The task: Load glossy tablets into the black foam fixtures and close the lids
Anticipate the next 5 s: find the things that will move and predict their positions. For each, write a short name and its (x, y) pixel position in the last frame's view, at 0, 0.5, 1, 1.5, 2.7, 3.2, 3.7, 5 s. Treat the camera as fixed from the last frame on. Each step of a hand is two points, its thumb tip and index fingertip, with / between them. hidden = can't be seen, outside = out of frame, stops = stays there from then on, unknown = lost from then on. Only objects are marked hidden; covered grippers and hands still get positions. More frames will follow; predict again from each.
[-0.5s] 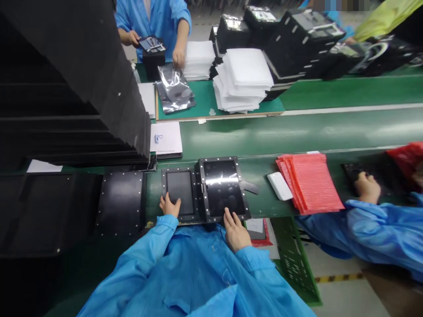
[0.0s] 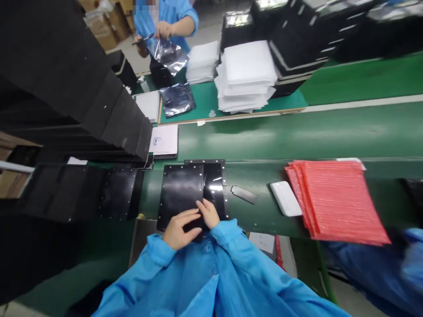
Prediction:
black studded lid with recessed underside: (182, 195) (207, 194) (136, 200) stops
flat black studded cover plate: (119, 194) (119, 194) (119, 194) (126, 198) (200, 195) (200, 194) (203, 189) (120, 196)
glossy black tablet: (213, 185) hidden hidden hidden hidden hidden hidden (204, 191)
small flat gray pry card: (243, 194) (243, 194) hidden hidden (244, 191) (240, 192) (229, 194) (243, 201)
left hand: (191, 220)/(193, 211) (210, 228)/(211, 220) (137, 200)/(140, 195) (114, 211)/(109, 208) (186, 185)/(180, 175) (190, 186)/(180, 176) (228, 217)/(220, 189) (187, 193)/(182, 182)
right hand: (195, 204)/(190, 203) (222, 192)/(217, 197) (219, 194)/(220, 194) (135, 205)/(141, 204) (240, 193)/(244, 187) (242, 196)/(238, 192) (233, 199)/(229, 195) (206, 203)/(208, 191)

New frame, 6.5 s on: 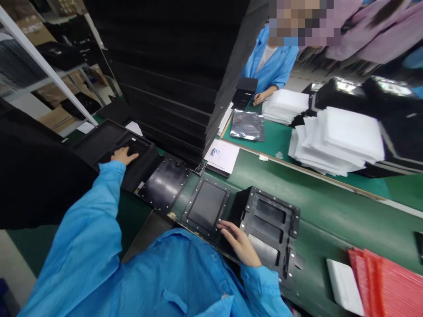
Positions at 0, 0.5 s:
left hand: (137, 153)/(128, 147) (128, 169)/(125, 162)
right hand: (221, 227)/(216, 222) (193, 224)/(191, 219)

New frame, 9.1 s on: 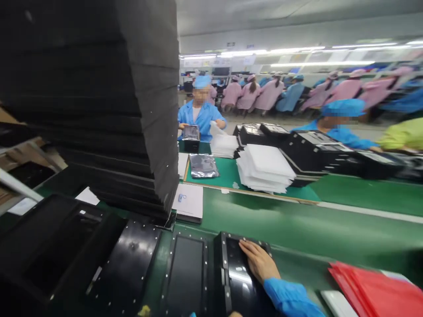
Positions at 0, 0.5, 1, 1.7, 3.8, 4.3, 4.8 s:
black studded lid with recessed underside: (186, 273) (187, 272) (199, 282) (267, 308) (255, 296) stops
flat black studded cover plate: (126, 267) (126, 267) (126, 267) (126, 267) (170, 264) (245, 278) (238, 277)
glossy black tablet: (246, 277) (252, 294) (252, 294) hidden hidden hidden hidden
small flat gray pry card: hidden (298, 312) (298, 312) (298, 312) (298, 312) (298, 312) (294, 301)
right hand: (248, 254)/(234, 245) outside unknown

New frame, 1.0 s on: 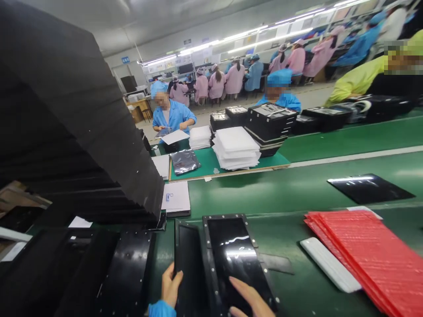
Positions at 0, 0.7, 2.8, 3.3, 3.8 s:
black studded lid with recessed underside: (189, 267) (243, 267) (231, 261) stops
flat black studded cover plate: (127, 273) (127, 273) (160, 258) (232, 251) (225, 251)
left hand: (189, 276)/(189, 264) outside/(252, 311) unknown

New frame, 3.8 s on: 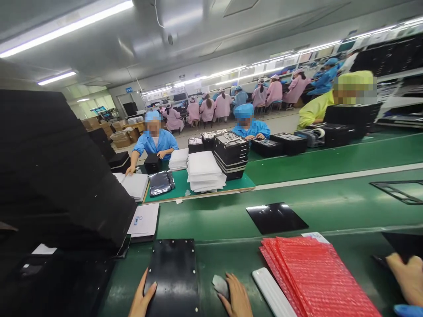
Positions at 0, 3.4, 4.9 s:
flat black studded cover plate: (172, 278) (74, 297) (74, 297)
glossy black tablet: (276, 217) (276, 217) (219, 218)
left hand: (153, 278)/(149, 267) (8, 270)/(9, 269) outside

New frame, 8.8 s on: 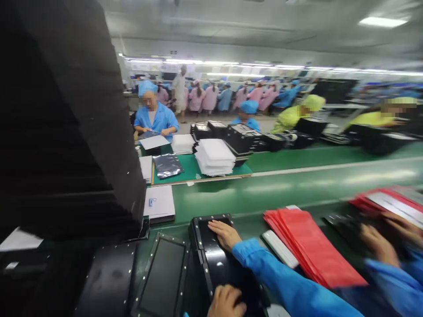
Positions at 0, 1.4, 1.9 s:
black studded lid with recessed underside: (163, 276) (173, 273) (237, 266)
left hand: outside/(238, 304) (188, 302)/(176, 281) outside/(241, 315)
right hand: (215, 235)/(204, 229) (226, 297)/(211, 276) (246, 247)/(235, 253)

